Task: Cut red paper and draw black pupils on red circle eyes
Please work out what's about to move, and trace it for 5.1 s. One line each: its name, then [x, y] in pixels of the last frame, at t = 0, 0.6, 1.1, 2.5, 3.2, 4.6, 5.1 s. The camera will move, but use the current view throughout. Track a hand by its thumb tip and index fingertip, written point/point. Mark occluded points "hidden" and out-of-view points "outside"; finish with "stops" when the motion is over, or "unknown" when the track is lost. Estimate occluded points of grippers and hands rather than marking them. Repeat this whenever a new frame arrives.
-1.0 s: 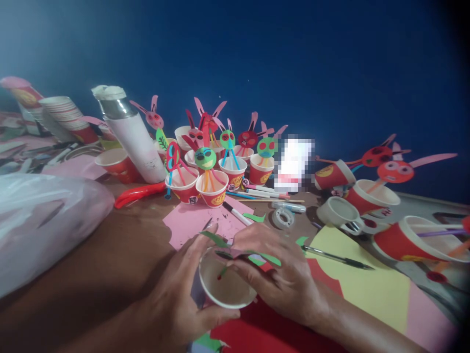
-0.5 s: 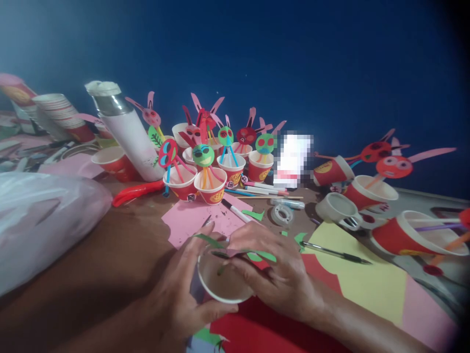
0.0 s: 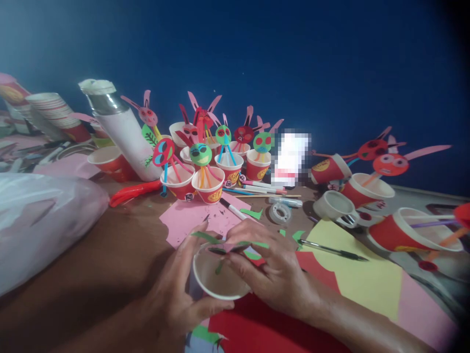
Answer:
red paper cup with white inside: [221, 274] [220, 273] [216, 268] [196, 244] [197, 240] [204, 248] [207, 249]
pink paper face with green ears on a green straw: [225, 250] [226, 245] [214, 232] [210, 208] [217, 190] [217, 214] [219, 218]
right hand: [227, 258]/[222, 254] [224, 255]/[222, 247] [228, 254]/[227, 225] [239, 260]/[238, 263] [223, 255]/[224, 255] [227, 236]/[224, 243] [228, 239]/[230, 247]

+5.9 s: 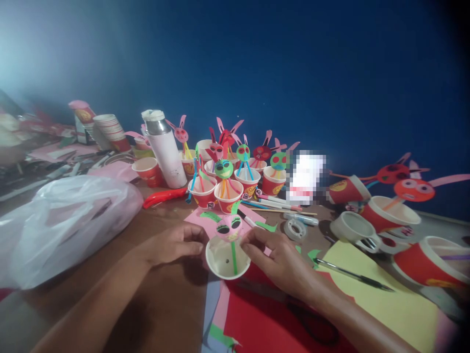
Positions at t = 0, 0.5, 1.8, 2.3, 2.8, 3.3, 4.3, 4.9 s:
pink paper face with green ears on a green straw: [229, 228] [228, 229] [220, 233] [225, 226] [227, 225] [226, 226] [213, 221] [219, 224]
left hand: [209, 249]/[209, 250] [208, 254]/[212, 250] [219, 255]/[223, 256] [213, 246]/[217, 239] [208, 242]/[212, 238] [212, 241]/[214, 238] [206, 237]/[209, 244] [206, 238]/[210, 246]

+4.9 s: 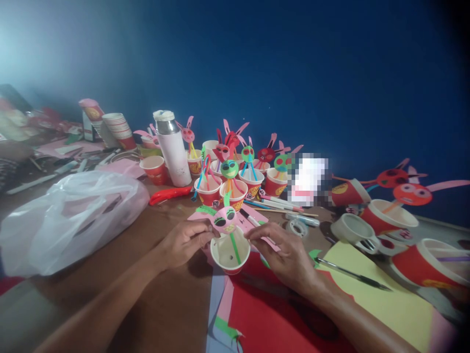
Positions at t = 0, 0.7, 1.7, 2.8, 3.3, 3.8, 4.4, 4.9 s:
red paper cup with white inside: [230, 250] [229, 251] [230, 253] [231, 260] stops
pink paper face with green ears on a green straw: [225, 221] [227, 221] [232, 223] [235, 231] stops
left hand: [213, 233]/[217, 242] [215, 235]/[218, 243] [217, 239]/[223, 245] [218, 242]/[221, 252] [218, 242]/[222, 250] [220, 243]/[227, 247] stops
right hand: [257, 240]/[250, 242] [252, 245]/[248, 251] [250, 239]/[248, 242] [240, 244]/[240, 254] [242, 244]/[244, 251] [242, 242]/[246, 250] [241, 243]/[245, 251] [240, 246]/[250, 258]

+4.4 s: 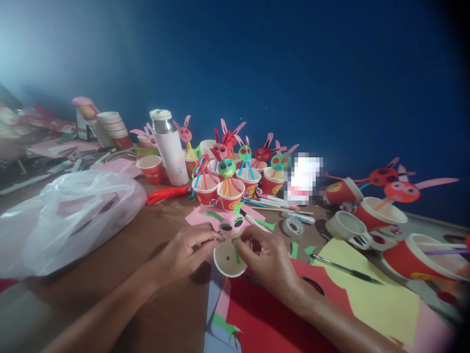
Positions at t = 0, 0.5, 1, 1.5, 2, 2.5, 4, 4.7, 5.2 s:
red paper cup with white inside: [230, 258] [230, 258] [229, 259] [229, 256] [228, 255] [227, 254] [226, 247] [223, 245] [218, 238]
pink paper face with green ears on a green straw: [232, 227] [231, 228] [233, 231] [232, 232] [233, 229] [232, 226] [224, 216] [224, 218] [220, 212]
left hand: [217, 241]/[225, 245] [216, 242]/[225, 246] [217, 241]/[227, 246] [216, 240]/[223, 246] [215, 238]/[221, 245] [215, 237]/[219, 246] [207, 230]/[215, 235] [205, 230]/[213, 229] [198, 224]/[206, 221]
right hand: [238, 241]/[242, 248] [237, 244]/[247, 255] [237, 242]/[246, 255] [237, 245]/[248, 258] [239, 244]/[244, 254] [241, 243]/[240, 243] [250, 250]/[249, 253] [253, 249]/[253, 254] [241, 243]/[236, 246]

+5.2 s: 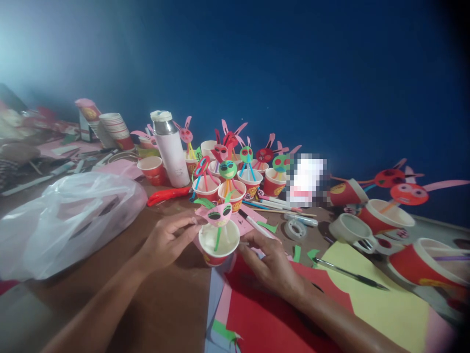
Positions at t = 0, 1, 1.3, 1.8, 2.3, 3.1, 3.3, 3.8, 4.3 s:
red paper cup with white inside: [219, 241] [207, 237] [212, 238] [210, 234] [207, 233] stops
pink paper face with green ears on a green straw: [220, 215] [203, 214] [214, 216] [210, 211] [204, 208] stops
black-handled scissors: hidden hidden hidden hidden hidden [291, 298] [291, 298] [291, 298] [271, 296]
left hand: [198, 226]/[206, 224] [190, 224]/[196, 217] [191, 224]/[195, 216] [190, 230]/[198, 226] [179, 236]/[186, 230] [275, 343]/[272, 299] [274, 338]/[271, 298] [248, 274]/[260, 279] [230, 282]/[244, 281]
right hand: [242, 246]/[237, 249] [235, 246]/[225, 238] [238, 246]/[228, 241] [235, 243]/[227, 230] [231, 248]/[228, 231] [283, 251]/[276, 254] [275, 252]/[271, 250] [277, 251]/[273, 253] [265, 305]/[267, 285]

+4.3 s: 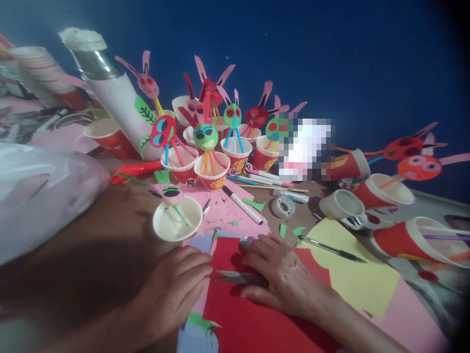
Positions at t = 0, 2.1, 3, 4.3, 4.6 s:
black-handled scissors: [248, 279] [262, 272] [315, 298] stops
left hand: [203, 273]/[218, 271] [142, 253]/[138, 251] [204, 315]/[228, 297] [217, 322]/[232, 322] [228, 320]/[220, 315]
right hand: [240, 293]/[245, 270] [266, 273]/[266, 268] [247, 298]/[240, 297] [248, 295]/[248, 311] [246, 298]/[247, 314]

